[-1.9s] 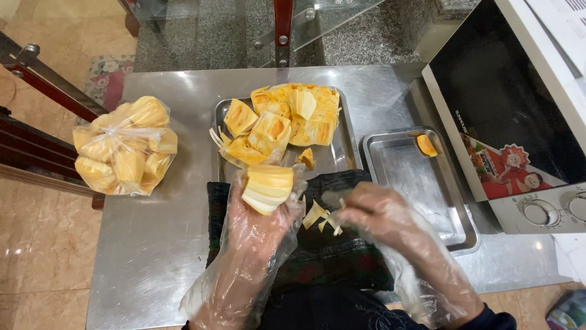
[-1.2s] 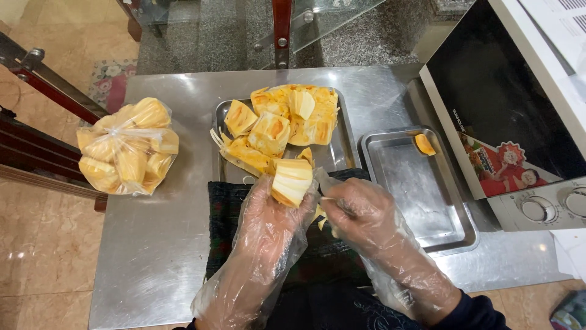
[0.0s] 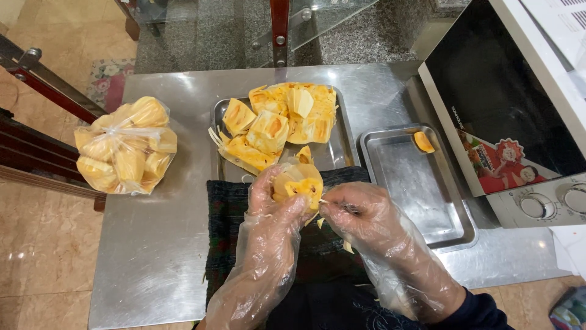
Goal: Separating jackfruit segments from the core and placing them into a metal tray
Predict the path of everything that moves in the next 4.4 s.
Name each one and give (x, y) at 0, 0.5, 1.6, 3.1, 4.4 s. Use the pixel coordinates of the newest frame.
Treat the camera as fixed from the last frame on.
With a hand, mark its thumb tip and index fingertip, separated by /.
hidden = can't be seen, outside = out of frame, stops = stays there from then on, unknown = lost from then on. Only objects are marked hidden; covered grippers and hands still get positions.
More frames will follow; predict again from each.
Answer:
large yellow jackfruit segment: (299, 186) (299, 187) (300, 186) (305, 193) (311, 192)
left hand: (300, 200)/(280, 165) (302, 200)/(281, 166) (311, 206)/(277, 171) (287, 183)/(306, 172) (304, 194)/(324, 171)
right hand: (320, 207)/(320, 202) (323, 208)/(324, 207) (325, 203)/(328, 213) (325, 217)/(326, 209) (326, 208)/(329, 181)

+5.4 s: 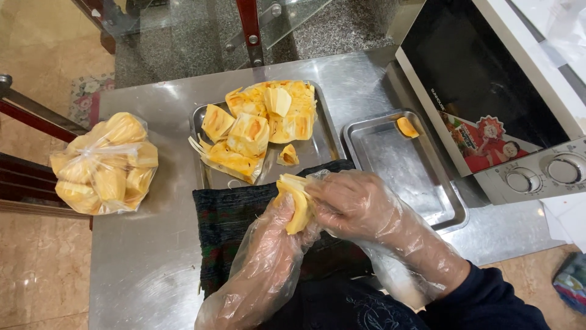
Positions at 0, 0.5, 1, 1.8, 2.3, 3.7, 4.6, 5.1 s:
large yellow jackfruit segment: (295, 203) (291, 202) (296, 205) (287, 199) (253, 193) (291, 210) (278, 213) (247, 203)
long pale jackfruit fibre strip: hidden hidden hidden (335, 196) (341, 207) hidden hidden hidden
left hand: (287, 195)/(305, 181) (282, 189)/(309, 184) (286, 192)/(312, 185) (299, 212)/(288, 194) (248, 194)/(257, 175) (289, 219)/(292, 196) (275, 221)/(277, 194) (231, 203)/(267, 185)
right hand: (310, 202)/(307, 187) (311, 195)/(308, 190) (315, 200)/(315, 190) (333, 178)/(333, 194) (329, 198)/(334, 206) (315, 213)/(316, 202) (331, 230)/(322, 157) (323, 203)/(319, 193)

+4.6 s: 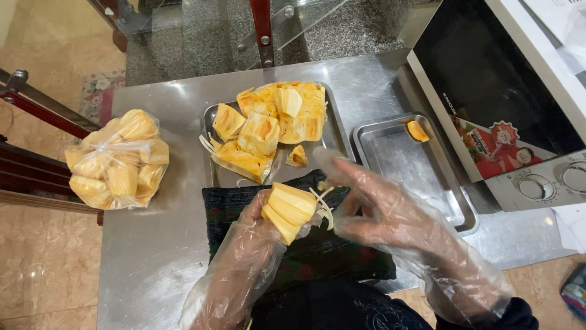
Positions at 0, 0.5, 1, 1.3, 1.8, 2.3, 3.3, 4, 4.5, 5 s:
large yellow jackfruit segment: (288, 211) (257, 200) (241, 198) (269, 239) (309, 241) (306, 220) (294, 218) (298, 226) (286, 215) (295, 217)
left hand: (286, 219)/(287, 193) (242, 200)/(276, 183) (247, 182)/(272, 159) (265, 260)/(270, 201) (298, 267)/(305, 195) (299, 237)/(274, 170) (292, 238)/(294, 193) (294, 252)/(304, 203) (274, 237)/(290, 189) (281, 242)/(297, 186)
right hand: (342, 229)/(335, 156) (333, 203)/(330, 192) (325, 247)/(310, 199) (347, 214)/(324, 191) (333, 235)/(323, 221) (330, 224)/(331, 215) (324, 221)/(319, 210) (327, 217)/(329, 217) (329, 220)/(326, 178) (321, 222)/(321, 215)

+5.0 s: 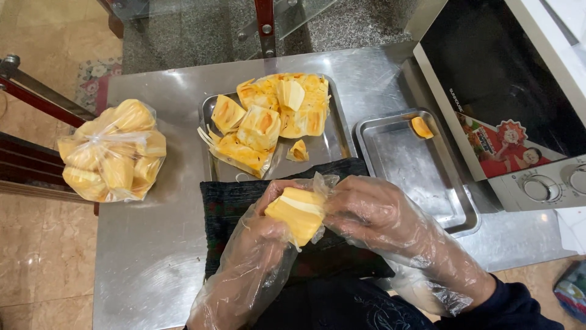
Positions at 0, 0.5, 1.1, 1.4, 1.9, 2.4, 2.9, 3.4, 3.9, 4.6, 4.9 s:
large yellow jackfruit segment: (297, 215) (298, 218) (298, 222) (299, 224) (301, 225) (307, 217) (312, 225) (314, 227) (318, 221) (309, 211) (284, 209)
thin pale jackfruit fibre strip: hidden hidden hidden hidden hidden hidden hidden hidden hidden (331, 204) (348, 188)
left hand: (282, 240)/(299, 182) (285, 230)/(306, 193) (288, 236)/(307, 195) (289, 243)/(306, 200) (294, 246)/(306, 202) (317, 249)/(313, 193) (328, 244)/(324, 181) (322, 245)/(320, 183) (322, 236)/(319, 183) (323, 234)/(310, 187) (293, 244)/(284, 182)
right hand: (325, 221)/(324, 214) (328, 224)/(330, 214) (331, 229)/(328, 216) (331, 228)/(333, 220) (329, 225)/(331, 217) (347, 208)/(345, 212) (325, 227)/(329, 214) (327, 227)/(329, 212) (326, 210)/(329, 209) (344, 197)/(341, 205) (369, 186)/(367, 186)

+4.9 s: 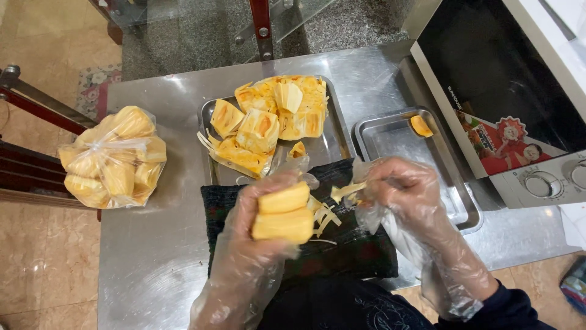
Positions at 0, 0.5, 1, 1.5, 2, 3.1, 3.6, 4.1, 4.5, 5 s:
large yellow jackfruit segment: (283, 214) (265, 187) (272, 187) (270, 188) (288, 193) (344, 201) (412, 120) (404, 120) (407, 121) (402, 124)
left hand: (292, 248)/(282, 186) (246, 194)/(269, 168) (244, 180)/(273, 162) (234, 179)/(281, 161) (255, 186)/(299, 170) (336, 214)/(278, 174) (290, 207)/(241, 176) (296, 204)/(252, 173) (292, 211)/(260, 178) (291, 208)/(265, 180)
right hand: (368, 188)/(366, 188) (325, 229)/(324, 218) (339, 210)/(335, 202) (339, 200)/(351, 202) (336, 197)/(348, 203) (338, 217)/(345, 188) (401, 126)/(420, 118) (390, 128)/(410, 124) (403, 134)/(418, 114) (392, 113)/(439, 81)

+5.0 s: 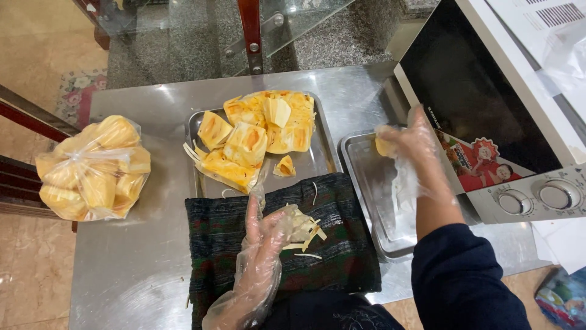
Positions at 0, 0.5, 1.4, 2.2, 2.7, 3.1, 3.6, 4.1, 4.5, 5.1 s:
small wedge of jackfruit: (285, 167) (285, 167) (285, 167) (285, 167) (277, 168) (280, 222) (290, 227) (271, 211) (273, 213) (248, 211)
left hand: (277, 226)/(253, 196) (233, 215)/(240, 185) (202, 211)/(212, 175) (195, 215)/(196, 178) (198, 212)/(195, 181) (263, 214)/(281, 201) (285, 229)/(288, 214) (273, 219)/(265, 203) (273, 222)/(265, 214) (223, 211)/(267, 195)
right hand: (377, 133)/(420, 105) (306, 236)/(281, 193) (296, 236)/(309, 229) (293, 181)/(279, 151) (273, 164)/(269, 157) (291, 215)/(272, 190) (294, 218)/(288, 181) (275, 230)/(271, 203) (280, 225)/(276, 212) (315, 208)/(314, 202)

